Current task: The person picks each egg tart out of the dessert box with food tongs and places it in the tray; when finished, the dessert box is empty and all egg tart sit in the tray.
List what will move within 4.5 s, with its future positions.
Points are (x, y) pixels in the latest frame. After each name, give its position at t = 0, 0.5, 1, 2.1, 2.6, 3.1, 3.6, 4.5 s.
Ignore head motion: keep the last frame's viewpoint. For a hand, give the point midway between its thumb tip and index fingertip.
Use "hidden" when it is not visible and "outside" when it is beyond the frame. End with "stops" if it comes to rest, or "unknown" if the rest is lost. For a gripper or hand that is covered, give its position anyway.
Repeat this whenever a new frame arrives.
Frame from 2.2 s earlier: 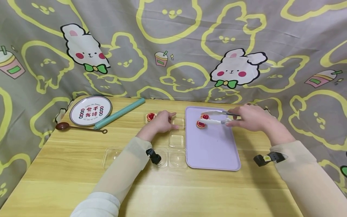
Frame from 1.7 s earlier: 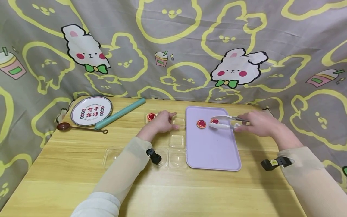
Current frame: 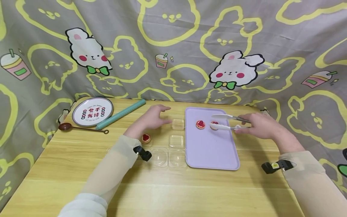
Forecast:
white-tipped metal food tongs: (231, 122) (223, 120) (215, 118) (199, 116) (188, 115) (178, 114) (168, 116) (164, 116)
left hand: (171, 114) (156, 114) (150, 114) (152, 118) stops
right hand: (237, 125) (231, 122) (221, 119) (205, 116) (194, 114) (183, 115) (174, 117) (170, 118)

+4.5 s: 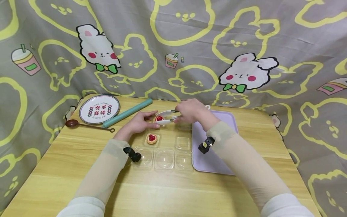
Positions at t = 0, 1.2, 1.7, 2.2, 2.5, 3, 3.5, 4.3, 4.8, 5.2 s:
white-tipped metal food tongs: (172, 117) (216, 122) (224, 132) (226, 137) (227, 138) (229, 139) (231, 136) (211, 130) (185, 131) (173, 133)
egg tart with red topping: (159, 119) (199, 120) (207, 132) (210, 137) (211, 138) stops
left hand: (158, 119) (158, 119) (158, 118) (158, 118) (159, 119) (158, 117) (150, 127) (149, 136) stops
right hand: (178, 119) (224, 125) (232, 135) (235, 144) (236, 144) (237, 143) (240, 139) (218, 132) (194, 133) (181, 135)

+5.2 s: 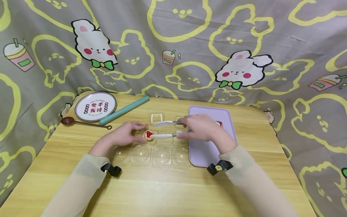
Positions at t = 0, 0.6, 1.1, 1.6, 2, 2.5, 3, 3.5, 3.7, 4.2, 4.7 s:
white-tipped metal food tongs: (170, 130) (163, 130) (162, 130) (169, 128) (190, 126) (219, 130) (235, 136) (241, 140) (241, 141) (242, 141) (251, 131)
egg tart with red topping: (149, 136) (149, 135) (148, 134) (154, 130) (174, 126) (202, 127) (218, 133) (224, 137) stops
right hand: (178, 131) (171, 133) (170, 134) (177, 130) (199, 130) (229, 133) (245, 141) (250, 146) (249, 146) (250, 146) (258, 137)

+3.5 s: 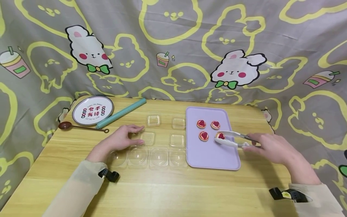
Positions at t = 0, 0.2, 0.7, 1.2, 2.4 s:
white-tipped metal food tongs: (237, 140) (237, 141) (238, 140) (247, 130) (251, 132)
right hand: (246, 145) (245, 146) (246, 145) (254, 136) (256, 137)

